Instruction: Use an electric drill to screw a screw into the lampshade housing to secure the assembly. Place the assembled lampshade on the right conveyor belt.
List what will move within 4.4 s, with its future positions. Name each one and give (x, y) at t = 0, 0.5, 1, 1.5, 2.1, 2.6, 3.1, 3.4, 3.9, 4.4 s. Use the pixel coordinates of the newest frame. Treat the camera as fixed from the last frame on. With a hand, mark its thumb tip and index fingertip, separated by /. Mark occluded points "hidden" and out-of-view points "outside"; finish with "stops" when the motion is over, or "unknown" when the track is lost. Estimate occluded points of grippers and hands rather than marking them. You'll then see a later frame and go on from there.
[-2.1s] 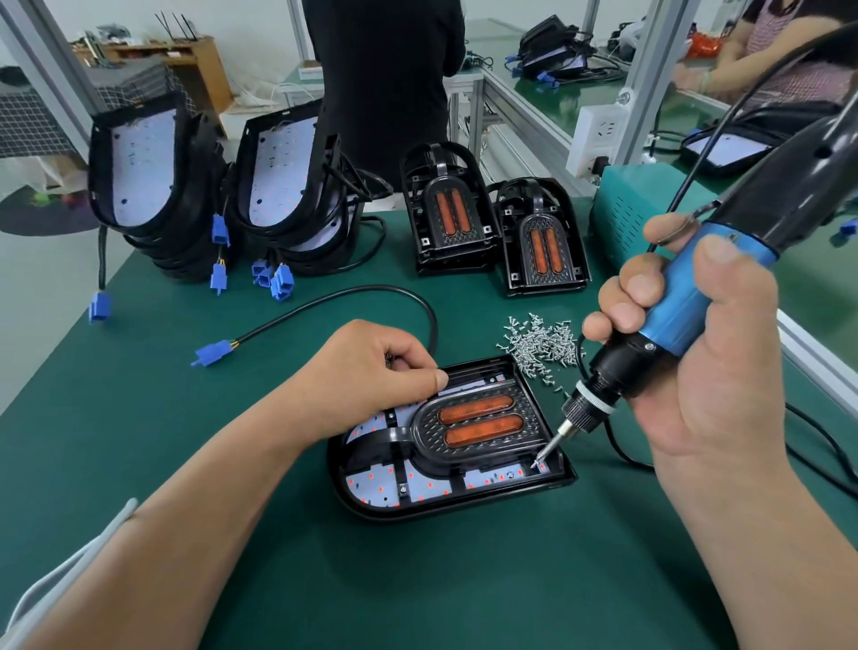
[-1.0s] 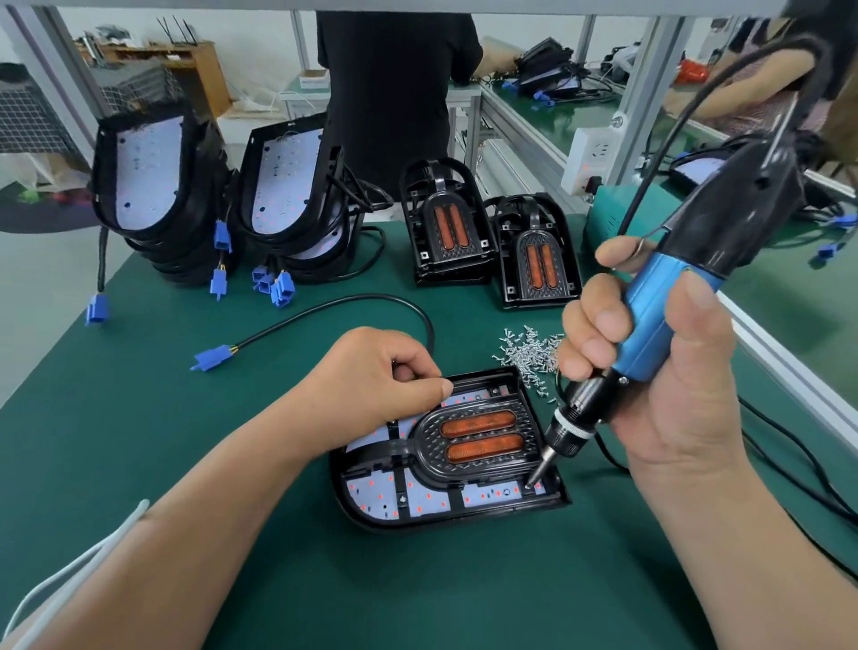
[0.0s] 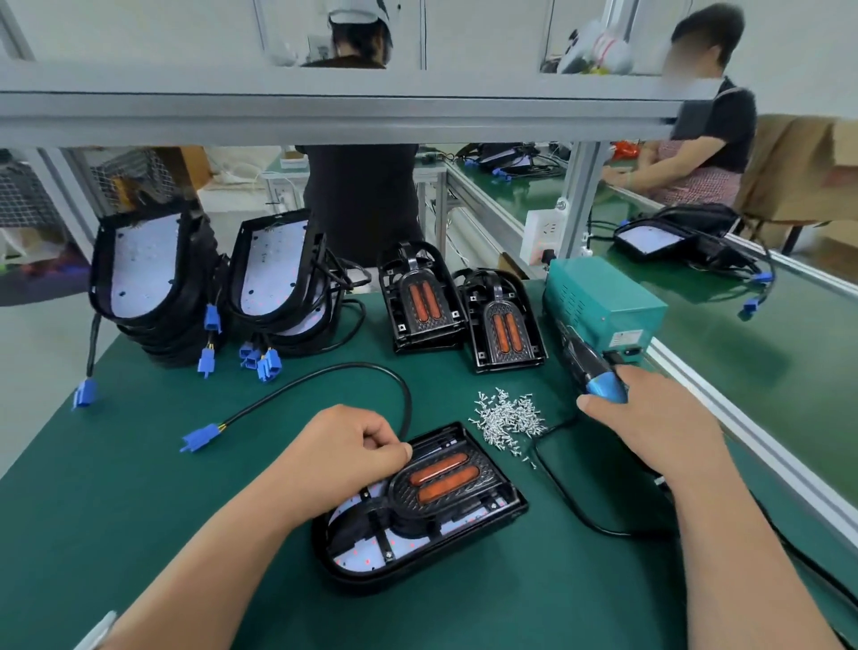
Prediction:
blue and black electric screwdriver: (610, 391) (598, 395) (611, 411) stops
assembled black lampshade with orange strips: (418, 504) (420, 503) (417, 502) (404, 494) (407, 447) (437, 398) (447, 382) (572, 331) outside outside
left hand: (409, 447)/(393, 463) (403, 426)/(361, 457) (275, 389)/(270, 413) (330, 417)/(333, 429) (391, 422)/(336, 442) (408, 380)/(429, 401) (379, 366)/(392, 422) (358, 371)/(408, 403) (363, 376)/(407, 415) (360, 374)/(403, 416)
right hand: (581, 395)/(615, 405) (576, 396)/(609, 380) (484, 434)/(482, 426) (460, 435)/(444, 406) (467, 376)/(467, 361) (510, 344)/(436, 358) (468, 395)/(450, 362) (583, 356)/(559, 327) outside/(851, 269) outside

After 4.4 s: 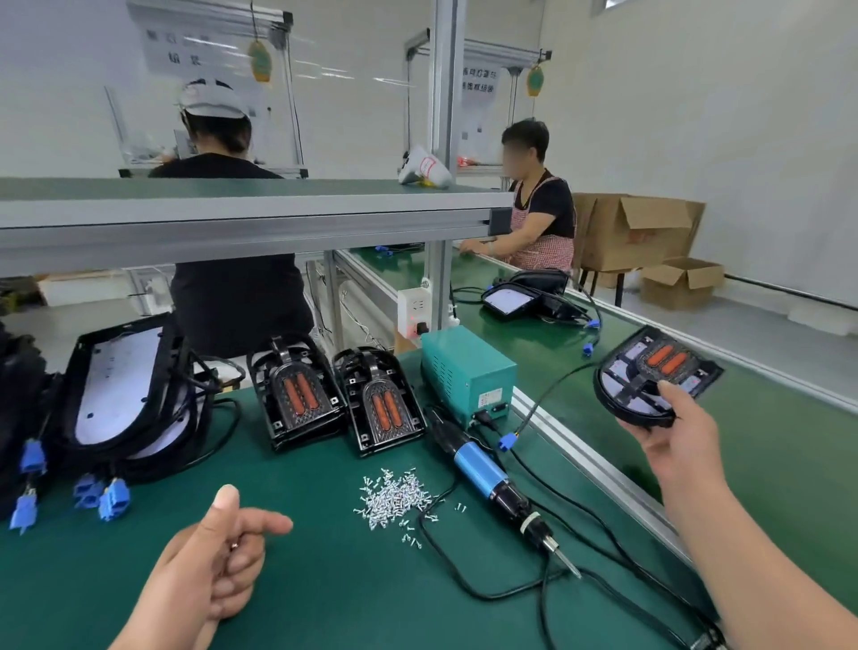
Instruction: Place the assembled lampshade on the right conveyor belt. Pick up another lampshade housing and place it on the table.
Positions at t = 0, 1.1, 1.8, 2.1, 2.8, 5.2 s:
assembled black lampshade with orange strips: (654, 377) (654, 410) stops
left hand: (224, 492)/(280, 526) (235, 494)/(281, 531) (233, 494)/(283, 537) (234, 495)/(283, 535) (245, 495)/(275, 529) unknown
right hand: (657, 387)/(653, 380) (621, 394)/(634, 376) (525, 417)/(535, 442) (533, 426)/(529, 425) (554, 417)/(550, 416) unknown

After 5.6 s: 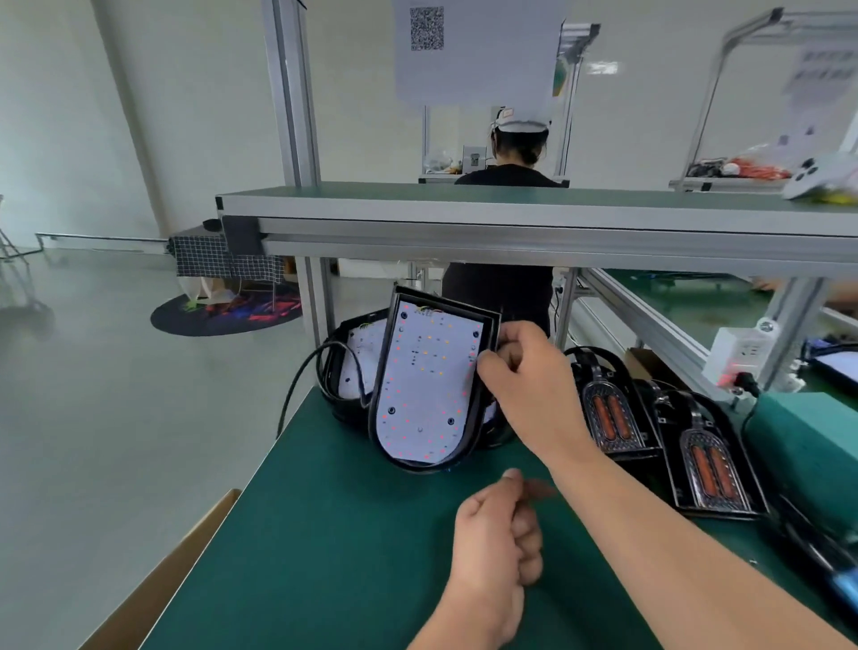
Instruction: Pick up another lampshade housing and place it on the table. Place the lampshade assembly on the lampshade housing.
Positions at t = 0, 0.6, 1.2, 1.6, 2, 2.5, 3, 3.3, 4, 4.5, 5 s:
black lampshade housing with white LED board: hidden (619, 521) (691, 595) (682, 585) (619, 614) outside outside outside stops
black lampshade insert with orange strips: (607, 409) (607, 409) (607, 409) (607, 409) (607, 409) (607, 409) (607, 409) (605, 406) (603, 395) (630, 549) (634, 616)

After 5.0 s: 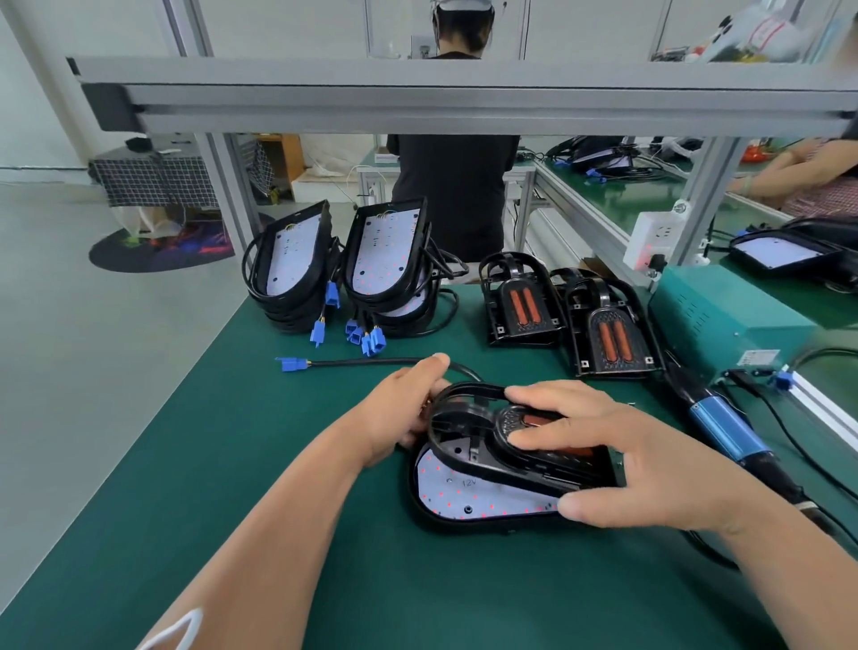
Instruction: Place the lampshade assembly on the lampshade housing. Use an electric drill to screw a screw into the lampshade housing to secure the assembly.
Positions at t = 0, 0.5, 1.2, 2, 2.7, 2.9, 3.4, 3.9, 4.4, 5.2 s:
blue and black electric screwdriver: (729, 429) (729, 429) (729, 429) (729, 425) (741, 410) (752, 388) (725, 318) (643, 318) (627, 333) (628, 329)
black lampshade housing with white LED board: (503, 477) (504, 483) (512, 485) (525, 478) stops
black lampshade insert with orange strips: (516, 441) (509, 470) (515, 480) (534, 469) stops
left hand: (448, 356)/(442, 411) (481, 409)/(437, 432) (491, 430)/(482, 432) (420, 382)/(426, 362) (436, 379)/(452, 376) (443, 383)/(456, 379) (459, 374)/(453, 383) (463, 391)/(475, 395) (464, 409)/(485, 404) (480, 409)/(491, 406)
right hand: (565, 510)/(514, 443) (556, 534)/(505, 480) (553, 518)/(517, 519) (688, 420)/(717, 411) (747, 441)/(763, 414) (743, 414)/(734, 391) (682, 317)/(673, 299) (618, 279)/(619, 288) (598, 306)/(605, 303) (604, 303)/(611, 304)

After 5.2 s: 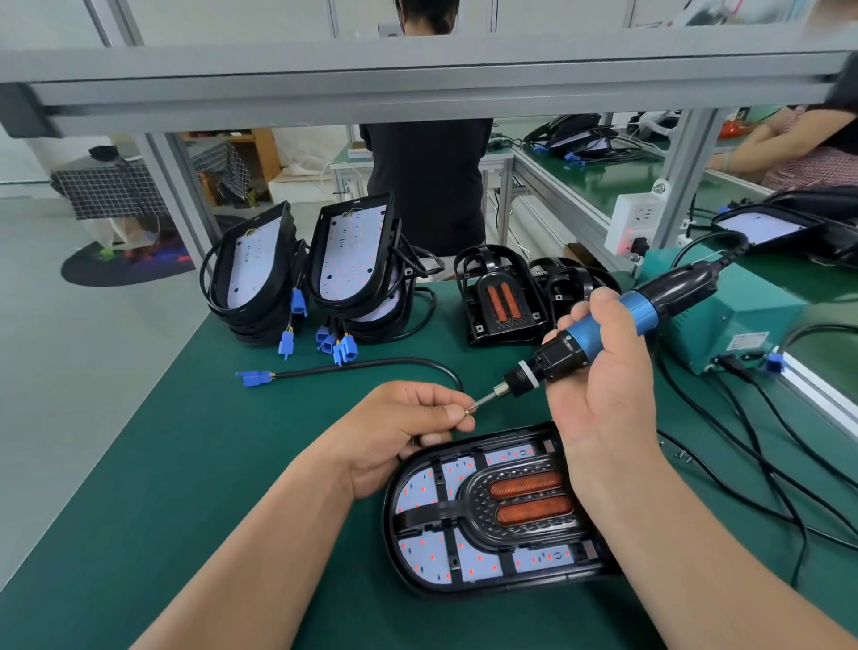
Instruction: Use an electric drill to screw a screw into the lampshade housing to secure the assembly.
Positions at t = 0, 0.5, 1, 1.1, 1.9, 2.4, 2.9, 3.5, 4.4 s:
blue and black electric screwdriver: (610, 326) (603, 320) (604, 320) (605, 320) (627, 324) (614, 322) (628, 319) (621, 319) (658, 317)
small silver screw: (468, 411) (470, 412) (473, 413) (472, 411) (479, 397) (474, 409) (478, 398) (477, 404) (503, 400)
left hand: (460, 419)/(470, 414) (461, 420)/(470, 412) (461, 418)/(473, 413) (461, 415)/(472, 410) (462, 413)/(478, 412) (470, 416)/(474, 423) (472, 414)/(477, 417) (472, 414)/(476, 420) (473, 430)/(449, 449)
right hand: (583, 297)/(591, 298) (586, 284)/(590, 296) (590, 284)/(591, 295) (592, 283)/(593, 295) (611, 286)/(607, 294) (590, 292)/(594, 298) (612, 286)/(614, 293) (600, 286)/(605, 293) (636, 277)/(632, 290)

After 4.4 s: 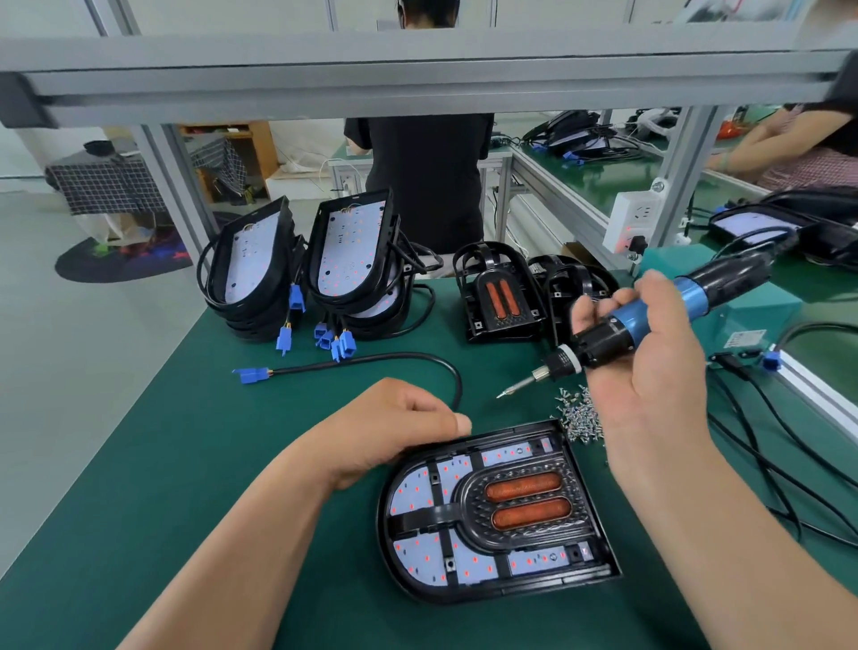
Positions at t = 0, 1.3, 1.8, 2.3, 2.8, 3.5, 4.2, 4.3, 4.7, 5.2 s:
blue and black electric screwdriver: (657, 312) (668, 315) (646, 314) (610, 320) (621, 327) (664, 316) (618, 307) (613, 306) stops
black lampshade housing with white LED board: (492, 512) (502, 510) (506, 508) (504, 523) (506, 531) (505, 508) stops
small silver screw: (501, 395) (549, 451) (548, 453) hidden hidden hidden hidden hidden hidden hidden
left hand: (472, 425)/(448, 444) (484, 437)/(456, 462) (485, 438)/(457, 459) (489, 443)/(459, 461) (498, 463)/(472, 470) (420, 392)/(437, 385) (450, 407)/(460, 397) (452, 406)/(459, 399) (454, 409)/(471, 402) (453, 416)/(469, 405)
right hand: (635, 273)/(631, 287) (628, 293)/(633, 281) (603, 290)/(608, 282) (565, 317)/(552, 301) (586, 308)/(566, 288) (638, 277)/(637, 288) (596, 267)/(596, 274) (594, 267)/(593, 275) stops

